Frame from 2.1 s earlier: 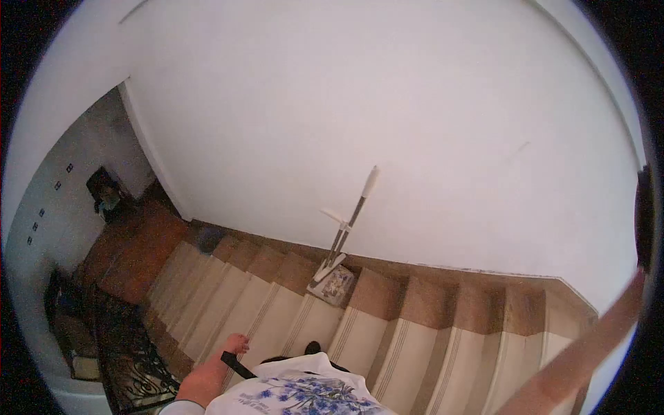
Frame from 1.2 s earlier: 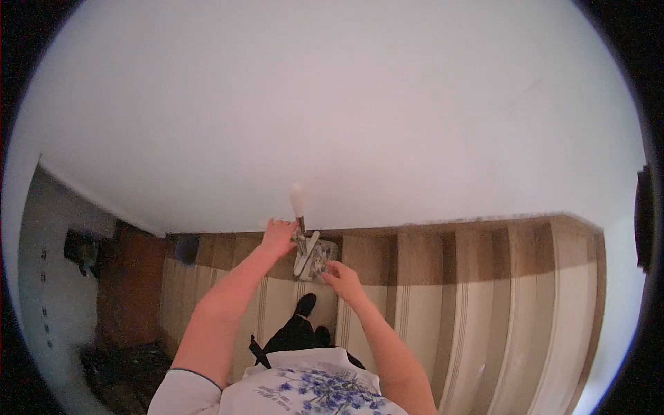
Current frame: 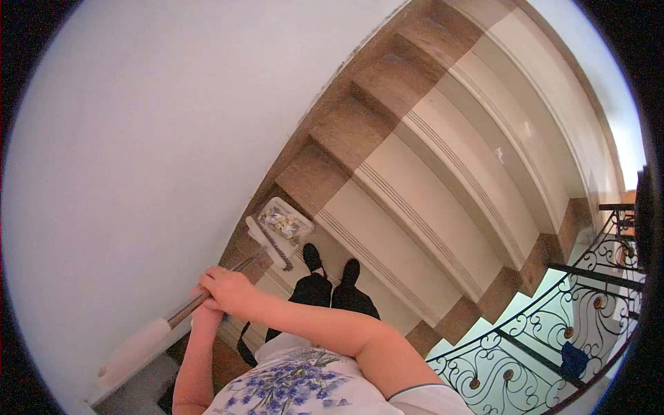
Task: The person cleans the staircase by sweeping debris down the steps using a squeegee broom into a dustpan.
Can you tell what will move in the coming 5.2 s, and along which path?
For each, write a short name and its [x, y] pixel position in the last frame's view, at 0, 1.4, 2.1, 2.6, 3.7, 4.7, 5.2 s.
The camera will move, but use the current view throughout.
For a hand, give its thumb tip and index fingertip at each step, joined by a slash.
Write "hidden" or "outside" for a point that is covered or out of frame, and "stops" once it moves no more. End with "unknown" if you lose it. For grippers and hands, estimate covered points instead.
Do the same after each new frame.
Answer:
white long-handled broom: [215, 288] [349, 395] [402, 316] [409, 328] [405, 328] [408, 338] [428, 345]
white long-handled dustpan: [281, 225] [289, 230] [286, 205] [287, 206] [291, 205] [295, 196] [295, 196]
left hand: [221, 293]/[217, 282] [218, 342]/[202, 317] [211, 248]/[200, 227] [182, 343]/[169, 333] [197, 276]/[181, 262] unknown
right hand: [210, 306]/[205, 288] [317, 396]/[303, 377] [393, 311]/[389, 307] [403, 324]/[403, 318] [399, 325]/[400, 316] [400, 336]/[402, 327] [413, 338]/[414, 330]

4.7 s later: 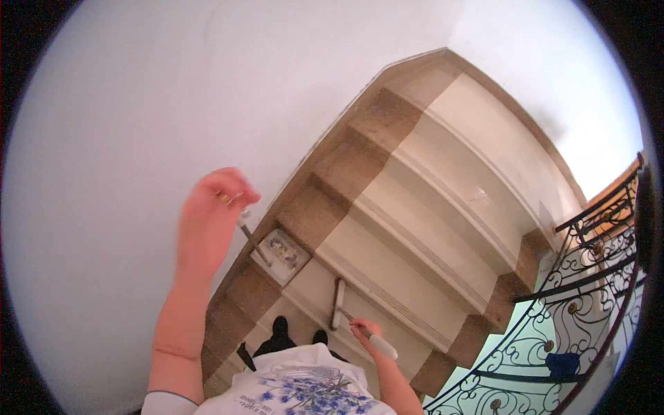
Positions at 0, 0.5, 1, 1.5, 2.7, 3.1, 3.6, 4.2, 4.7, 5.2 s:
white long-handled broom: [358, 327] [378, 340] [377, 335] [384, 336] [391, 336] [423, 348] [443, 342] [478, 341] [490, 348] [496, 343]
right hand: [353, 330]/[354, 323] [366, 337]/[367, 332] [371, 340]/[372, 334] [377, 340]/[378, 332] [387, 337]/[386, 336] [399, 344]/[402, 341] [434, 338]/[434, 334] [452, 341]/[441, 340] [432, 393]/[424, 396] [415, 378]/[411, 379]

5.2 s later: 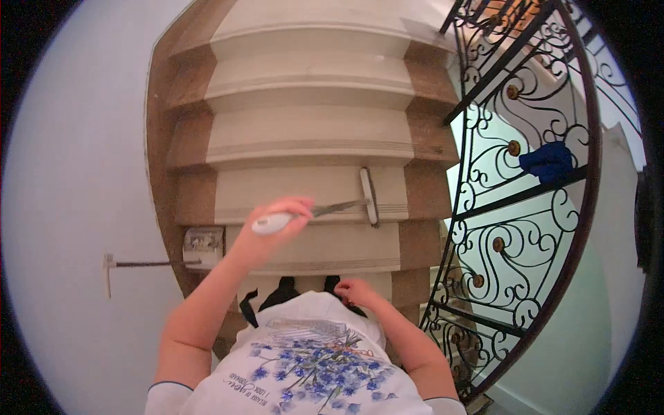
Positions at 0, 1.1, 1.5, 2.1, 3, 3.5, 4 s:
white long-handled broom: [323, 210] [409, 220] [426, 202] [432, 202] [410, 216] [419, 213] [432, 205]
left hand: [305, 225]/[308, 218] [370, 242]/[376, 228] [397, 224]/[403, 211] [407, 223]/[412, 213] [376, 249]/[380, 237] [384, 239]/[388, 234] [413, 223]/[415, 217]
right hand: [336, 286]/[336, 288] [401, 213]/[396, 212] [415, 199]/[412, 198] [421, 200]/[415, 200] [393, 213]/[387, 215] [404, 210]/[396, 211] [424, 203]/[416, 202]

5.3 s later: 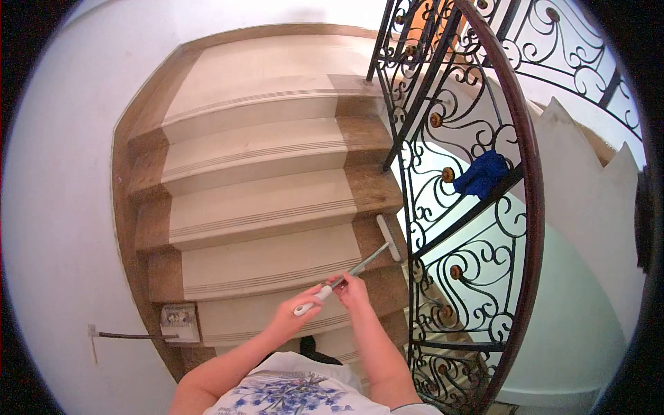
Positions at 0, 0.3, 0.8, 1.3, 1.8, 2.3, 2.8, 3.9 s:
white long-handled broom: [347, 275] [356, 269] [342, 275] [316, 281] [307, 286] [348, 276] [351, 271] [257, 292]
left hand: [319, 310]/[322, 303] [333, 300]/[337, 290] [324, 304]/[325, 299] [291, 316]/[292, 309] [282, 322]/[283, 317] [328, 307]/[330, 303] [330, 301]/[330, 297] [220, 325]/[219, 321]
right hand: [345, 272]/[338, 273] [355, 265]/[348, 266] [341, 270]/[334, 272] [313, 278]/[306, 281] [310, 279]/[301, 281] [350, 269]/[344, 270] [349, 267]/[343, 268] [257, 287]/[252, 290]

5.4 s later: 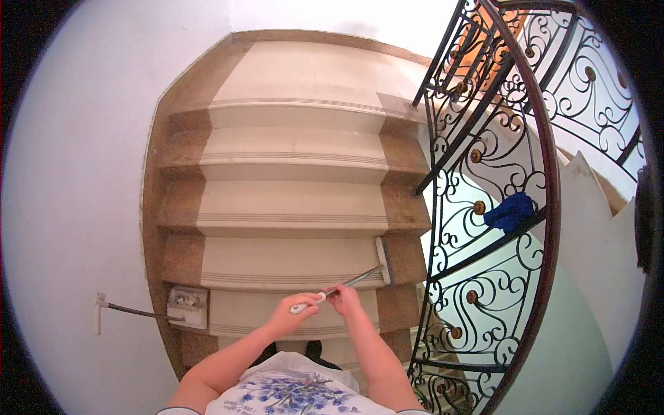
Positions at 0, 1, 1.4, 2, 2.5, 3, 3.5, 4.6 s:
white long-handled broom: [339, 288] [256, 294] [255, 297] [307, 294] [269, 290] [218, 289] [202, 292] [199, 293]
left hand: [317, 310]/[319, 305] [219, 317]/[222, 313] [216, 322]/[219, 320] [279, 317]/[281, 314] [231, 312]/[233, 311] [176, 309]/[177, 310] [160, 317]/[161, 313] [159, 312]/[162, 310]
right hand: [337, 282]/[330, 284] [260, 286]/[253, 288] [266, 287]/[258, 290] [313, 286]/[308, 288] [270, 285]/[266, 287] [222, 283]/[217, 288] [215, 286]/[210, 289] [205, 287]/[201, 292]

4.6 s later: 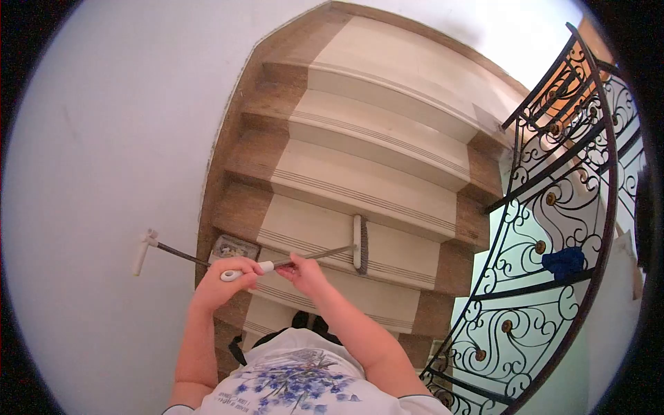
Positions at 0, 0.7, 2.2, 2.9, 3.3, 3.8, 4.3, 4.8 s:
white long-handled broom: [296, 260] [300, 266] [288, 272] [303, 268] [272, 260] [222, 219] [217, 190] [219, 191]
left hand: [255, 278]/[258, 276] [258, 290]/[259, 291] [327, 311]/[331, 303] [315, 287]/[314, 262] [297, 262]/[293, 261] [265, 224]/[255, 223] [248, 194]/[246, 189] [258, 193]/[245, 194]
right hand: [293, 253]/[285, 257] [300, 256]/[291, 259] [310, 267]/[294, 261] [337, 296]/[336, 278] [305, 297]/[302, 291] [266, 304]/[265, 291] [249, 265]/[246, 251] [260, 246]/[264, 235]

